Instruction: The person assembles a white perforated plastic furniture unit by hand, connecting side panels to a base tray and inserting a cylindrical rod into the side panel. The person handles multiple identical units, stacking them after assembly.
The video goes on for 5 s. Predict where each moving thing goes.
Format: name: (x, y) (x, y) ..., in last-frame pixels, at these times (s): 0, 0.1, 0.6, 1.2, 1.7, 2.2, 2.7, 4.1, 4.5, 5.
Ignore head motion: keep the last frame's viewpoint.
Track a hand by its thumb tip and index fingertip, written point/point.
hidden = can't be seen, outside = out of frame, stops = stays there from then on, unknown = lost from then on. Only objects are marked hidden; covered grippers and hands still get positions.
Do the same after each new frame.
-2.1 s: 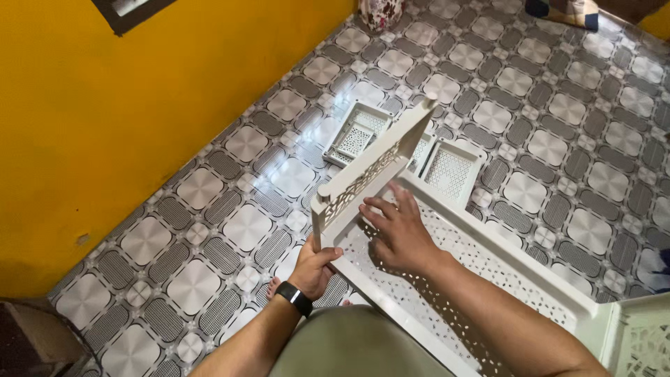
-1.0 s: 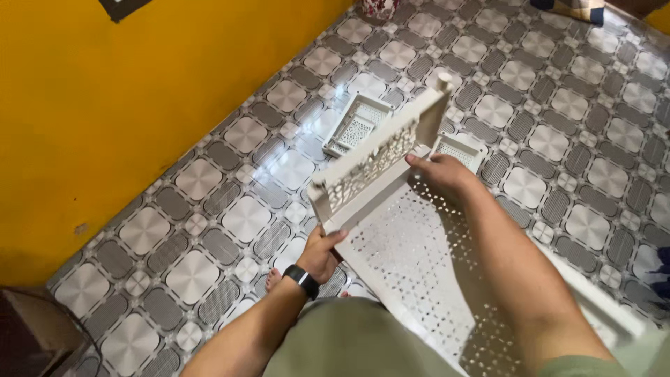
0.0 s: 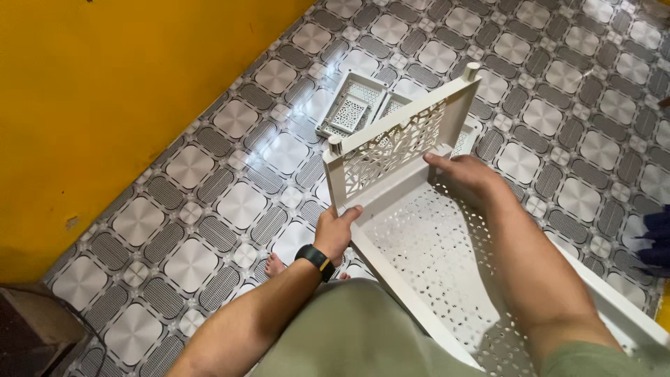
white perforated plastic tray with side panels: (434, 246) (438, 249) (439, 255) (442, 253) (443, 247) (443, 245) (441, 251) (442, 239) (437, 217) (440, 218)
left hand: (359, 208)/(359, 208) (359, 211)/(361, 211) (391, 249)/(380, 217) (398, 238)/(395, 189) (398, 203)/(403, 171) (398, 206)/(403, 175) (390, 220)/(398, 183) (361, 245)/(348, 214) (361, 184)/(339, 174) (347, 174)/(339, 174)
right hand: (427, 157)/(438, 174) (425, 159)/(435, 176) (428, 166)/(442, 180) (434, 154)/(441, 172) (438, 135)/(436, 153) (446, 134)/(436, 150) (436, 141)/(433, 159) (441, 147)/(454, 165) (433, 118)/(439, 129) (453, 112)/(458, 121)

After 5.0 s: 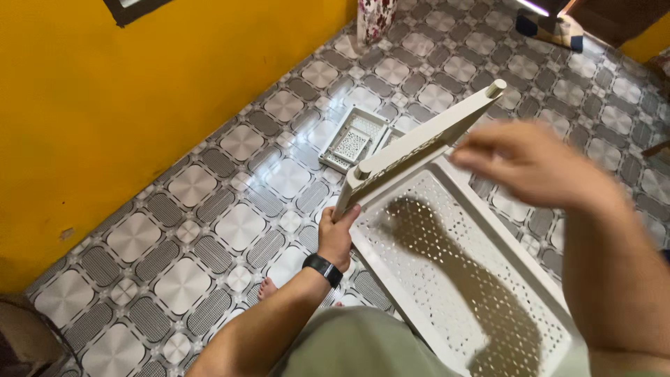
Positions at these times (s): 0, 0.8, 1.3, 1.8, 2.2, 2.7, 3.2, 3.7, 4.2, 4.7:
white perforated plastic tray with side panels: (445, 257) (420, 255) (407, 255) (404, 254) (402, 267) (406, 284) (406, 260) (398, 267) (408, 282) (417, 279)
left hand: (356, 208)/(347, 208) (331, 222)/(330, 219) (312, 228)/(310, 216) (308, 234)/(302, 228) (310, 243)/(303, 238) (316, 245)/(311, 233) (321, 237)/(315, 233) (318, 245)/(307, 249) (324, 249)/(317, 248) (327, 241)/(320, 237)
right hand: (464, 159)/(466, 167) (319, 126)/(318, 112) (451, 40)/(432, 40) (395, 82)/(402, 85) (552, 62)/(470, 26) (392, 176)/(328, 121) (400, 100)/(371, 76) (499, 75)/(439, 48) (413, 161)/(362, 119) (381, 150)/(341, 118)

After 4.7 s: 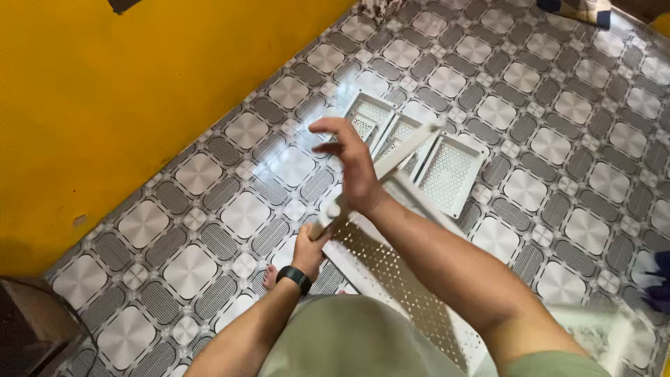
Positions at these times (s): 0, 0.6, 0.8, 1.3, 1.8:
right hand: (365, 142)/(329, 109) (424, 164)/(364, 119) (374, 157)/(336, 118) (413, 157)/(364, 111) (403, 185)/(347, 131)

